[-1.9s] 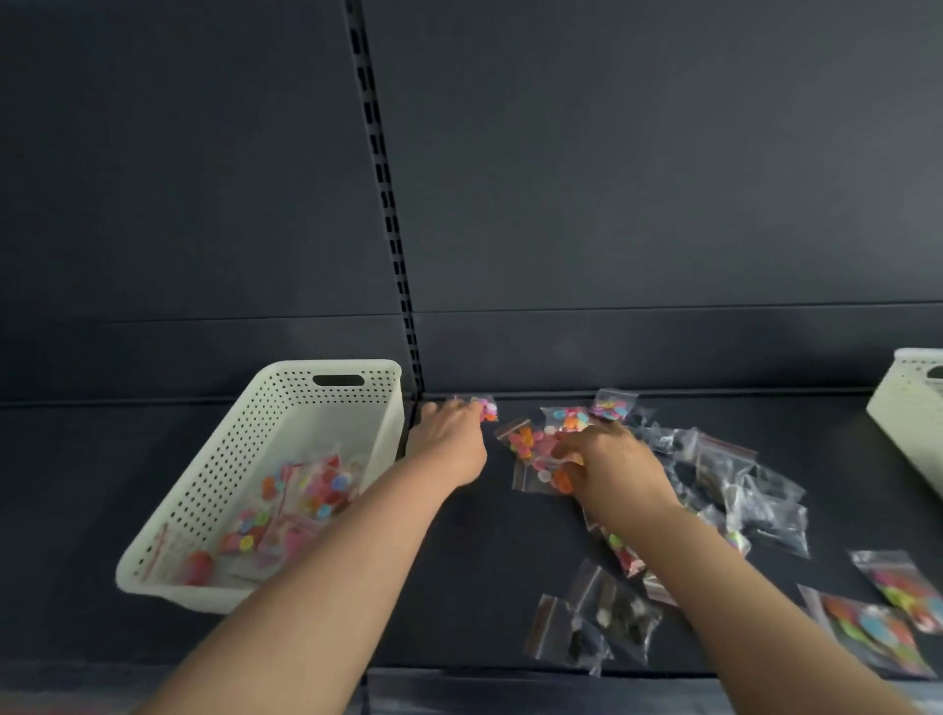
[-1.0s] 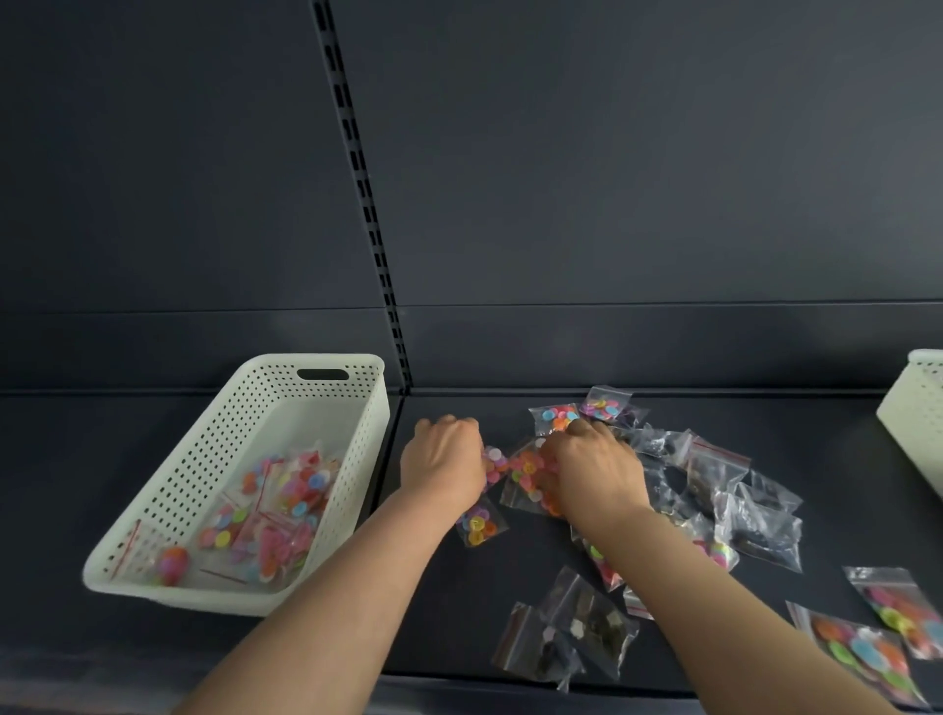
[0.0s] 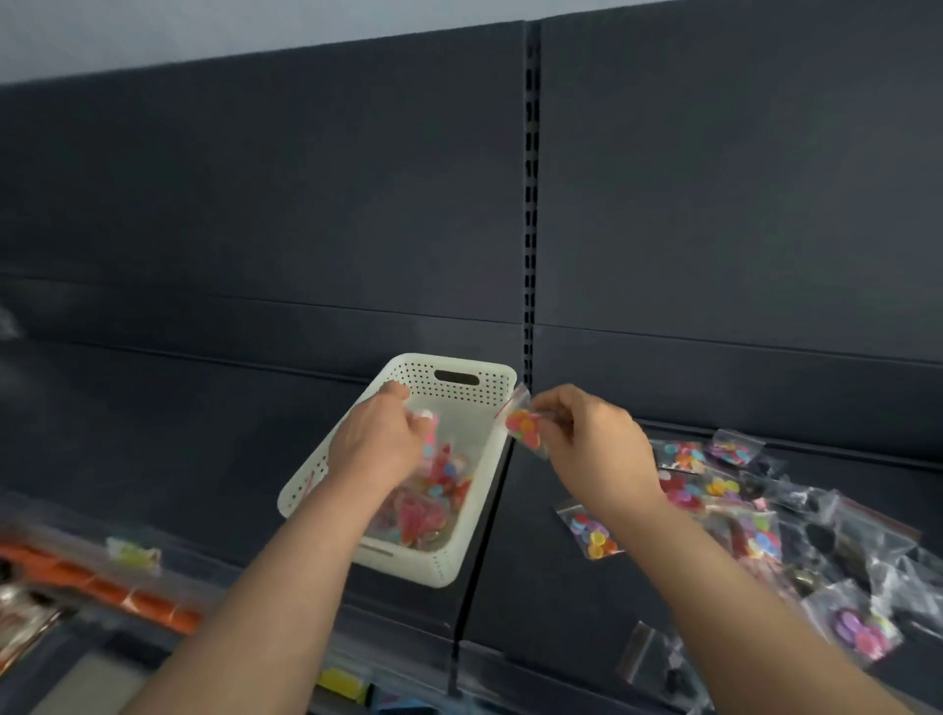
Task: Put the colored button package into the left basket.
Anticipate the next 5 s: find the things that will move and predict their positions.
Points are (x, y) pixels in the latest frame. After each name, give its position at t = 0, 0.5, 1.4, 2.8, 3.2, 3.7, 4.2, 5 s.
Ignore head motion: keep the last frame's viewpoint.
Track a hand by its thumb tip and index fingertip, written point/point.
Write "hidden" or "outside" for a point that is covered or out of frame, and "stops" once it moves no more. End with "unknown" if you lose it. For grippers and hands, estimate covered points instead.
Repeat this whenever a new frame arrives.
bag of orange and pink buttons: (523, 425) (449, 451) hidden hidden hidden hidden hidden hidden
bag of black buttons: (659, 668) (662, 635) (667, 585) outside hidden hidden hidden hidden
bag of dark olive buttons: hidden hidden (745, 638) outside outside outside outside hidden
bag of large orange, green and blue buttons: outside outside outside outside outside outside outside (411, 470)
bag of large multicolored buttons: outside outside outside outside outside outside outside (518, 461)
left hand: (424, 406)/(413, 389) (433, 422)/(443, 407) (688, 574)/(672, 550) outside outside outside outside (402, 457)/(400, 429)
right hand: (543, 415)/(534, 401) (506, 418)/(496, 408) (734, 609)/(736, 604) outside outside outside outside (530, 446)/(503, 449)

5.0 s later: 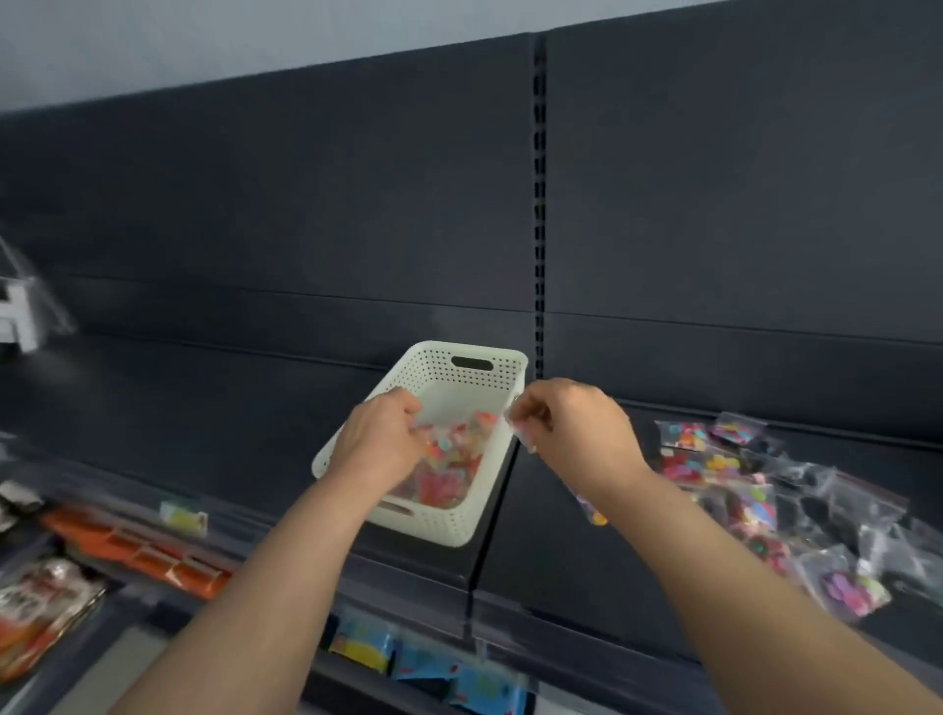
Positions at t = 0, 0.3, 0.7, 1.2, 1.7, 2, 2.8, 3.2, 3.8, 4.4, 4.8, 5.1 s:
bag of large multicolored buttons: (523, 429) (448, 437) hidden hidden hidden hidden hidden hidden hidden hidden hidden hidden
bag of orange and white buttons: (659, 493) (659, 493) (659, 493) (659, 493) (664, 504) (664, 500) (411, 454) hidden hidden hidden hidden hidden
bag of red and mixed buttons: (682, 466) (682, 466) (682, 466) (682, 466) (667, 471) (674, 444) (479, 403) hidden hidden hidden hidden hidden
small bag of orange, blue and pink buttons: (685, 436) (685, 436) (685, 436) (685, 436) (685, 436) (685, 436) (685, 436) (685, 436) (683, 433) (660, 433) (657, 434) (615, 414)
small bag of purple and pink buttons: (737, 429) (737, 429) (737, 429) (737, 429) (737, 429) (737, 429) (737, 429) (737, 429) (737, 429) (723, 427) (703, 415) (654, 430)
left hand: (419, 427)/(418, 403) (409, 409)/(420, 395) (561, 414)/(577, 412) (649, 473)/(632, 445) (654, 469)/(642, 453) (655, 474)/(637, 447) (398, 416)/(411, 413) (478, 393)/(489, 385) (672, 422)/(683, 408) (657, 423)/(652, 414) (647, 421)/(650, 411) (607, 399)/(607, 399)
right hand: (534, 414)/(510, 418) (473, 410)/(453, 410) (658, 461)/(638, 449) (746, 495)/(715, 485) (687, 459)/(672, 442) (682, 437)/(682, 439) (490, 395)/(475, 382) (566, 416)/(550, 403) (757, 485)/(742, 484) (747, 427)/(731, 414) (713, 403)/(704, 411) (663, 427)/(654, 421)

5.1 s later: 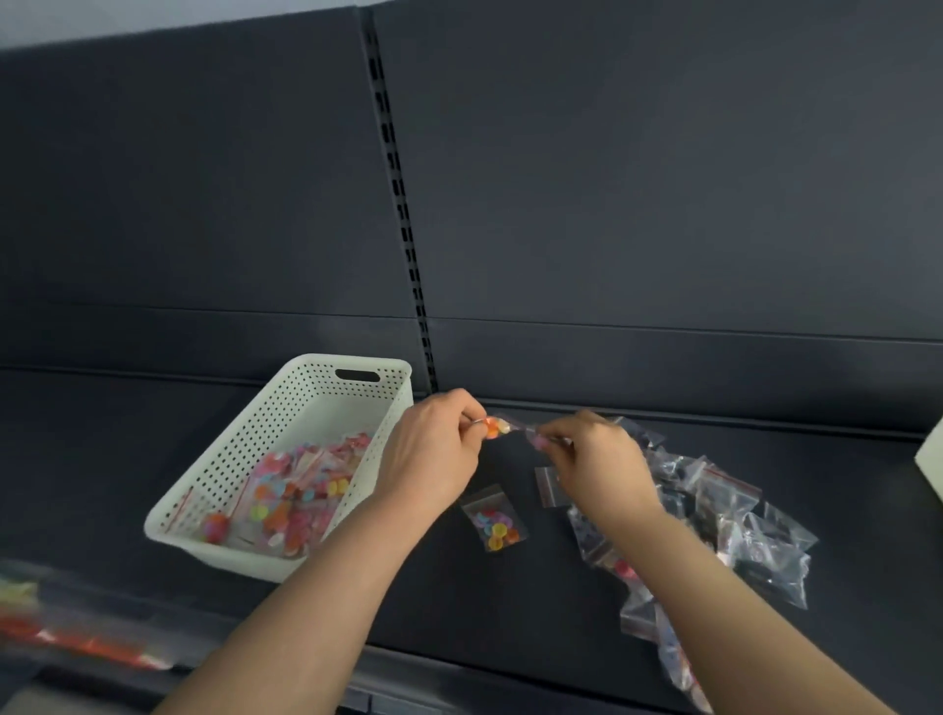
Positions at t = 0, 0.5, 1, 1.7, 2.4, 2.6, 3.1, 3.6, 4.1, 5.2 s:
small bag of orange, blue and pink buttons: (495, 427) (291, 467) hidden hidden hidden hidden hidden hidden hidden hidden
small bag of purple and pink buttons: (539, 438) (357, 437) hidden hidden hidden hidden hidden hidden hidden hidden
bag of dark gray buttons: hidden hidden hidden hidden (630, 438) (727, 462) outside hidden hidden hidden
red-striped bag of dark buttons: (726, 495) (726, 495) (726, 495) (726, 495) (723, 494) (750, 468) outside hidden hidden hidden
clear bag of metallic buttons: hidden hidden hidden hidden hidden hidden hidden hidden (735, 505) outside
clear bag of dark buttons: hidden hidden hidden hidden hidden hidden hidden hidden (786, 542) outside
left hand: (482, 415)/(482, 415) (267, 456)/(286, 445) (354, 430)/(368, 421) (594, 501)/(611, 463) (629, 467)/(626, 476) (649, 450)/(651, 462) outside (905, 486)/(930, 482) (756, 536)/(722, 486) outside
right hand: (543, 437)/(536, 431) (366, 424)/(352, 411) (445, 440)/(428, 430) (709, 532)/(681, 509) (726, 496)/(751, 482) (777, 466)/(778, 474) outside outside (836, 534)/(791, 482) outside

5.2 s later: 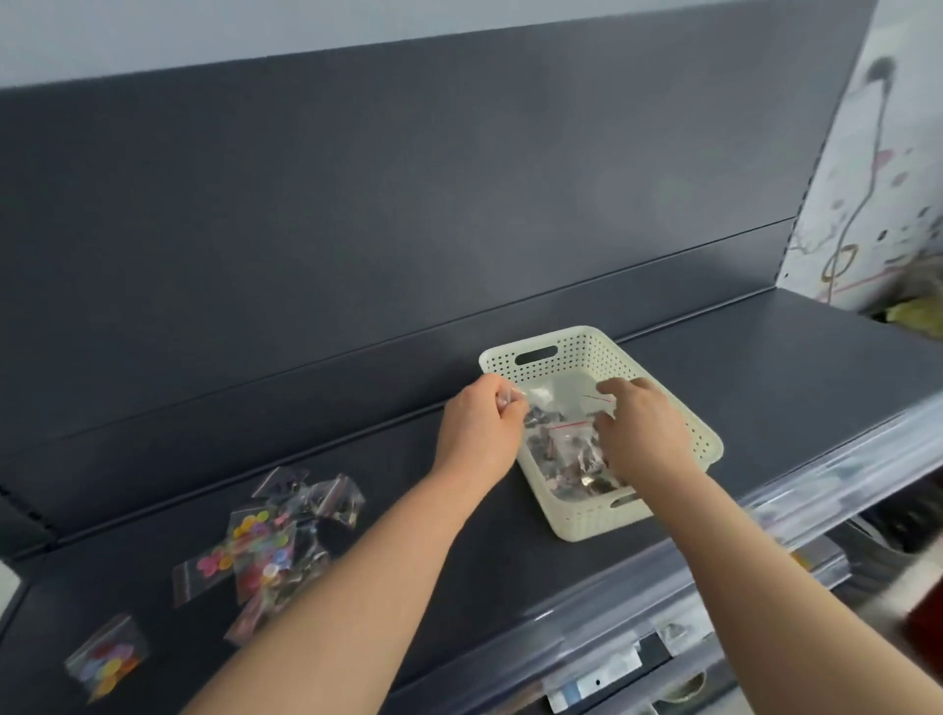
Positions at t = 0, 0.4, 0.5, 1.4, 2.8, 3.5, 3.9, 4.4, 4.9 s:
small bag of yellow, purple and orange buttons: (108, 659) (108, 659) (108, 659) (108, 659) (108, 659) (135, 648) (103, 636) outside outside
bag of red buttons: (250, 619) (250, 619) (251, 616) (260, 584) hidden hidden hidden hidden hidden
bag of pink flower buttons: (205, 569) (205, 569) (205, 569) (205, 569) (205, 569) (205, 569) (203, 570) (49, 579) outside
left hand: (516, 398)/(511, 407) (459, 432)/(469, 423) (406, 460)/(418, 452) (263, 588)/(259, 572) outside (113, 625)/(126, 606) (63, 614)/(66, 598) outside outside
right hand: (603, 406)/(598, 379) (521, 412)/(504, 397) (478, 427)/(462, 416) (314, 541)/(322, 543) outside (236, 569)/(231, 573) (198, 573)/(205, 565) (46, 579)/(48, 587) outside

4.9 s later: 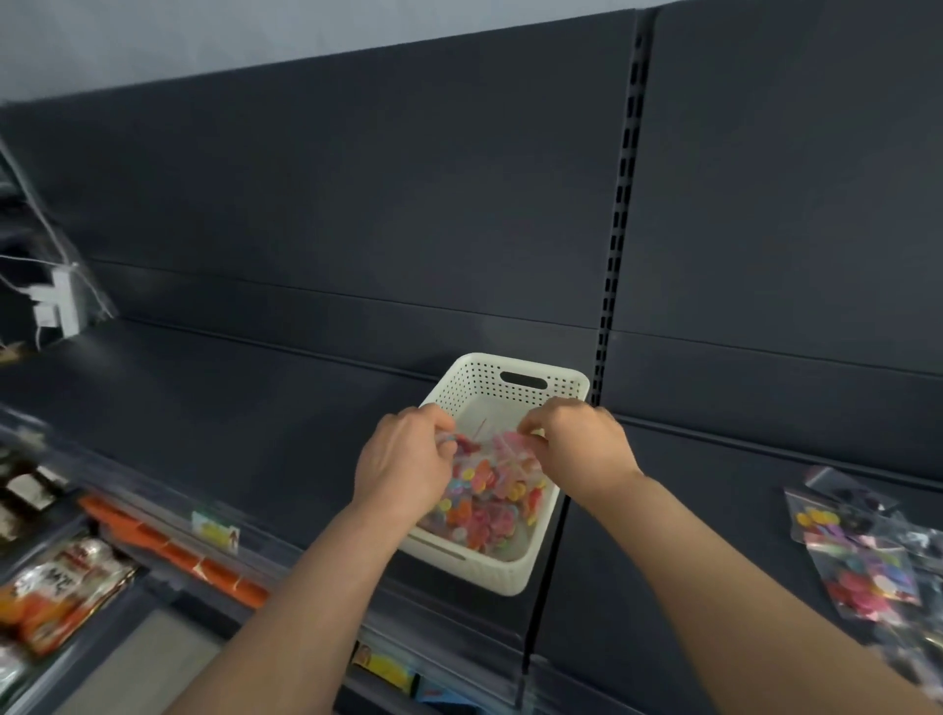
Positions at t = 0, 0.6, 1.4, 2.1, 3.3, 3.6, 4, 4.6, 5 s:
small bag of silver buttons: (934, 548) (934, 548) (934, 548) outside hidden hidden hidden hidden hidden
small bag of black buttons: (846, 491) (846, 491) (846, 491) (846, 491) (846, 491) (846, 491) (852, 494) (924, 509) outside
small bag of dark and pink buttons: hidden hidden hidden hidden hidden (921, 560) (902, 546) outside outside
left hand: (449, 433)/(452, 414) (697, 469)/(705, 460) (875, 533)/(887, 523) outside (934, 499)/outside (804, 518)/(819, 538) (836, 469)/(844, 459) (916, 489)/(912, 497) outside
right hand: (527, 424)/(517, 423) (781, 505)/(748, 490) outside outside outside outside/(929, 534) (937, 547)/(936, 539) outside outside

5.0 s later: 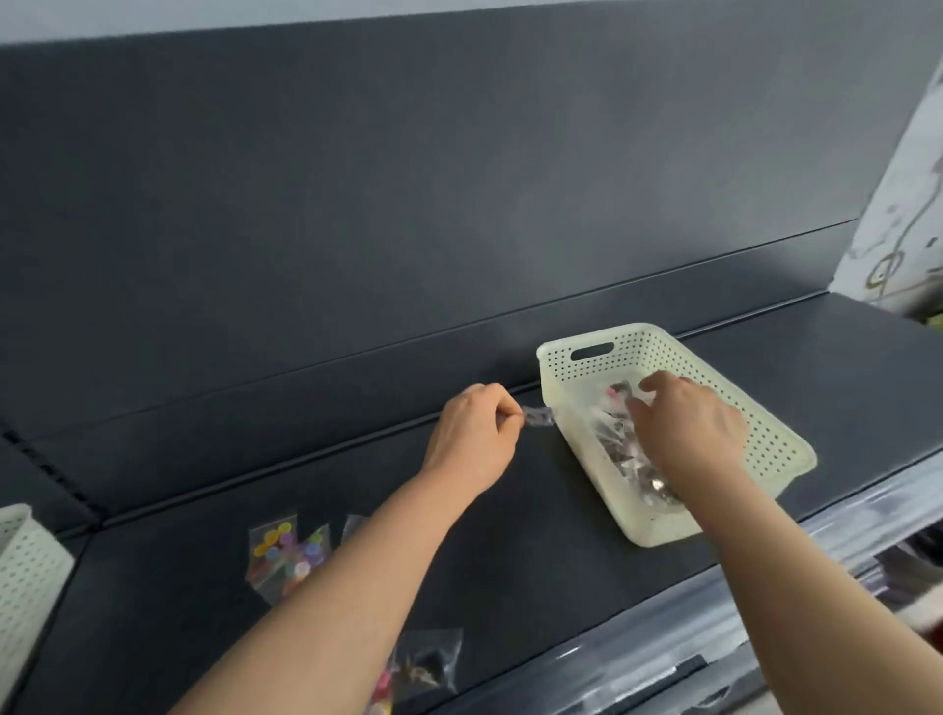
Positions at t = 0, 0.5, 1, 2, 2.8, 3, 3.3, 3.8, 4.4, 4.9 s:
small bag of black buttons: (536, 417) (585, 397) hidden hidden hidden hidden hidden hidden hidden hidden
bag of gold buttons: (383, 568) (384, 567) (385, 565) (420, 536) (627, 429) hidden hidden hidden hidden hidden
bag of black and bronze buttons: (427, 662) (427, 662) (427, 662) (502, 502) (672, 434) hidden hidden hidden hidden hidden
clear bag of small dark buttons: (364, 541) (364, 541) (364, 541) (364, 541) (364, 541) (364, 541) (363, 544) (361, 549) (505, 447) (652, 430)
red-striped bag of small purple buttons: (336, 650) (336, 650) (336, 650) (336, 650) (336, 650) (336, 650) (338, 646) (341, 640) (434, 505) (630, 410)
left hand: (510, 413)/(516, 419) (566, 390)/(574, 385) (373, 522)/(387, 523) (398, 531)/(405, 543) (623, 415)/(629, 410) (563, 439)/(571, 430) (360, 513)/(380, 498) (345, 614)/(323, 625) (417, 492)/(423, 498) (607, 401)/(612, 399)
right hand: (637, 385)/(645, 375) (635, 397)/(614, 387) (443, 558)/(451, 534) (523, 483)/(522, 475) (695, 432)/(669, 422) (630, 429)/(606, 420) (478, 483)/(459, 479) (361, 547)/(358, 531) (515, 438)/(513, 434) (694, 420)/(666, 405)

